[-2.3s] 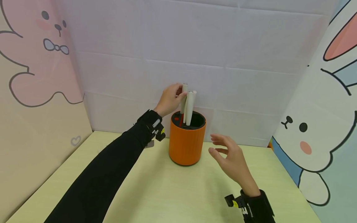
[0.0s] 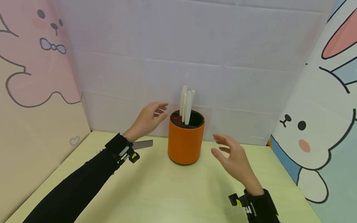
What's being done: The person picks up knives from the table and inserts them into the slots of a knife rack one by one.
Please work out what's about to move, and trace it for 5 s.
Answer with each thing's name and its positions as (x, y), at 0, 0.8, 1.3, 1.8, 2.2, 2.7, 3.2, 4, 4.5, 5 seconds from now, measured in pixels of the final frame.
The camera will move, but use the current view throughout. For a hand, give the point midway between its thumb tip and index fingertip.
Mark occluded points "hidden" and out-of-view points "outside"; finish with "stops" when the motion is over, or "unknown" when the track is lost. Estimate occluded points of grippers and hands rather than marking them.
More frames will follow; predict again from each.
white-handled knife with rectangular blade: (136, 146) (136, 146) (136, 146) (136, 146) (136, 146) (126, 147) (125, 146) (124, 149) (126, 157) (134, 164)

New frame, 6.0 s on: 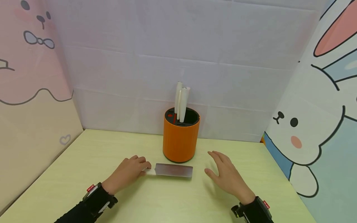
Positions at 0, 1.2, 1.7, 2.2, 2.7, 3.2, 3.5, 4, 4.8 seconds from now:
white-handled knife with rectangular blade: (158, 170) (187, 176) (189, 178) stops
left hand: (147, 172) (177, 178) (179, 179) (179, 181) (179, 181) (179, 169) (172, 155) (162, 144) (161, 144)

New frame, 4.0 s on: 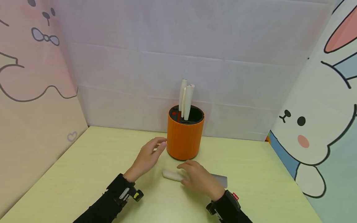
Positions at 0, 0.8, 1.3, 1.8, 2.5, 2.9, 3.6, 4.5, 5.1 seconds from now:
white-handled knife with rectangular blade: (193, 179) (194, 178) (194, 177) (196, 169) (197, 157) (197, 153) (194, 150) stops
left hand: (166, 142) (165, 142) (165, 142) (165, 142) (169, 147) (171, 148) (172, 149) (177, 139) (196, 124)
right hand: (179, 175) (178, 177) (178, 175) (184, 166) (191, 152) (192, 145) (195, 140) stops

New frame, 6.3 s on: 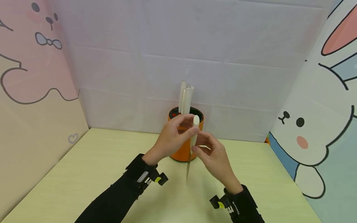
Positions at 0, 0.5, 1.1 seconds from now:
white-handled knife with rectangular blade: (191, 149) (186, 137) (182, 106)
left hand: (197, 124) (192, 106) (188, 75)
right hand: (194, 141) (203, 137) (204, 138)

